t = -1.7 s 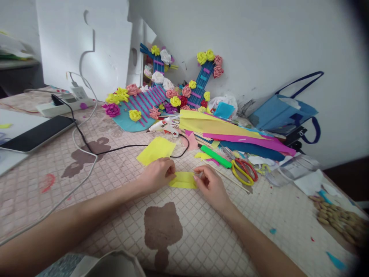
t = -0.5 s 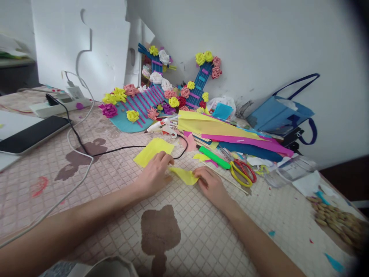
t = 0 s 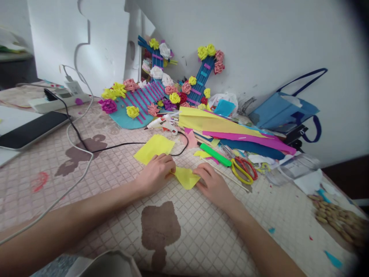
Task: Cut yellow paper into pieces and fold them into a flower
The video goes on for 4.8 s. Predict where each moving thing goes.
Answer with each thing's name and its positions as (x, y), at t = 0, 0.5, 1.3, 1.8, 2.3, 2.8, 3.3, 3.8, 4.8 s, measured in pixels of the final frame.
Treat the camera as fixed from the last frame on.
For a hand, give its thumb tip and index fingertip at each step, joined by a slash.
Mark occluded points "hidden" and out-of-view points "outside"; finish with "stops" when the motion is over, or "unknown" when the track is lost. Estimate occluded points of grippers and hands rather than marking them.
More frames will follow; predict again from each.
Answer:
right hand: (198, 180)/(191, 174) (199, 182)/(190, 177) (198, 176)/(193, 177) (196, 181)/(192, 181) (196, 183)/(193, 182) stops

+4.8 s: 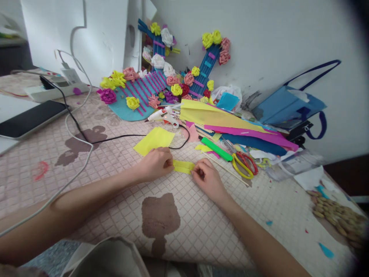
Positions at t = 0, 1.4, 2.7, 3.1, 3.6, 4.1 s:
left hand: (170, 166)/(169, 168) (170, 167)/(168, 168) (179, 169)/(173, 168) (173, 166)/(176, 162) (172, 166)/(177, 164) (176, 170)/(176, 164)
right hand: (195, 172)/(196, 175) (194, 173)/(195, 175) (188, 169)/(191, 172) (194, 172)/(195, 164) (195, 174)/(188, 167) (194, 174)/(187, 170)

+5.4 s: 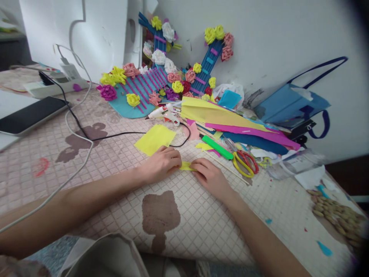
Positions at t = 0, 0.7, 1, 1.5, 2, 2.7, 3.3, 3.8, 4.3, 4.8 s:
left hand: (178, 167)/(178, 168) (176, 162)/(173, 164) (174, 160)/(170, 162) (173, 160)/(172, 160) (186, 170)/(183, 164) (185, 168)/(184, 168) (179, 162)/(179, 164) (186, 171)/(185, 165) (181, 162)/(181, 162) (181, 153)/(182, 157)
right hand: (196, 173)/(189, 169) (195, 166)/(195, 168) (195, 165)/(195, 168) (194, 165)/(194, 165) (194, 168)/(193, 170) (187, 170)/(186, 173) (195, 164)/(187, 165) (189, 168)/(187, 172) (192, 166)/(190, 170) (195, 164)/(193, 168)

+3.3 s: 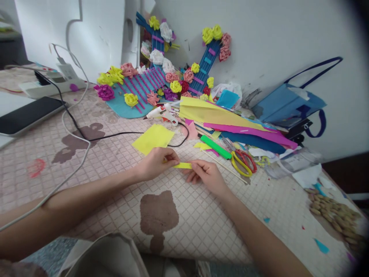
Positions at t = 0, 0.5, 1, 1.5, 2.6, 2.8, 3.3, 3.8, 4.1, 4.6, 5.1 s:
folded yellow paper strip: (183, 165) (180, 166) (184, 162) (184, 159) (185, 158) (185, 159) (184, 160) (184, 165) (184, 166) (184, 166) (188, 163)
left hand: (178, 162)/(177, 164) (184, 171)/(183, 165) (179, 162)/(179, 161) (179, 153)/(180, 157) (179, 156)/(175, 156) (179, 156)/(174, 156) (179, 157)/(177, 155) (182, 162)/(181, 161) (184, 162)/(181, 164) (181, 164)/(178, 165) (179, 159)/(175, 160)
right hand: (193, 163)/(185, 164) (187, 168)/(185, 171) (190, 166)/(189, 169) (193, 164)/(191, 167) (194, 163)/(193, 167) (194, 163)/(193, 168) (193, 164)/(191, 168) (189, 167)/(188, 171) (188, 167)/(187, 171) (190, 167)/(188, 170) (199, 159)/(192, 163)

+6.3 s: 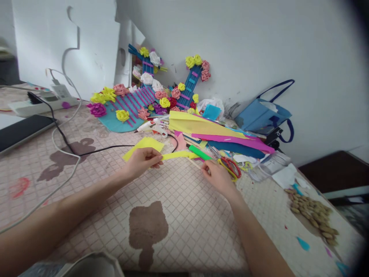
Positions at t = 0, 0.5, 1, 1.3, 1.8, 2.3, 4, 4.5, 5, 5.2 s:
folded yellow paper strip: (175, 155) (177, 157) (179, 166) (179, 168) (179, 167) (193, 148) hidden (190, 155) stops
thin wooden stick: (198, 165) (199, 157) (174, 142) (175, 140) (176, 149) stops
left hand: (164, 158)/(161, 160) (165, 160)/(162, 162) (168, 166)/(165, 170) (167, 168)/(166, 171) (166, 167)/(165, 171) (182, 150)/(180, 152) unknown
right hand: (203, 171)/(202, 172) (204, 160)/(203, 161) (180, 143)/(178, 142) (181, 141)/(179, 142) (182, 147)/(182, 147) (199, 163)/(199, 163) (203, 164)/(206, 161) (202, 162)/(203, 158) (181, 177)/(178, 179) (181, 176)/(178, 178)

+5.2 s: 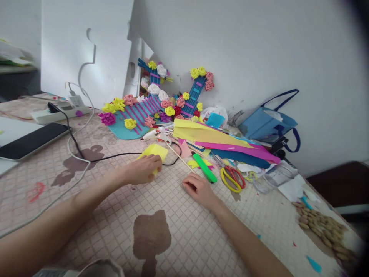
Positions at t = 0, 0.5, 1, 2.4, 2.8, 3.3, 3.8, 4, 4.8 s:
yellow paper square: (155, 158) (176, 165) (180, 174) (180, 170) (180, 170) (178, 169) (178, 169) (179, 169) (176, 173)
left hand: (151, 175)/(159, 173) (175, 180)/(175, 182) (170, 184)/(177, 176) (175, 180)/(175, 179) (174, 179)/(175, 179) (174, 182)/(175, 175) (175, 181)/(174, 180) (175, 182)/(174, 179) (175, 185)/(171, 184)
right hand: (185, 184)/(182, 187) (182, 190)/(181, 171) (186, 188)/(184, 181) (185, 187)/(183, 179) (184, 187)/(185, 179) (185, 185)/(186, 183) (186, 184)/(185, 178) (186, 183)/(185, 181) (181, 193)/(180, 183)

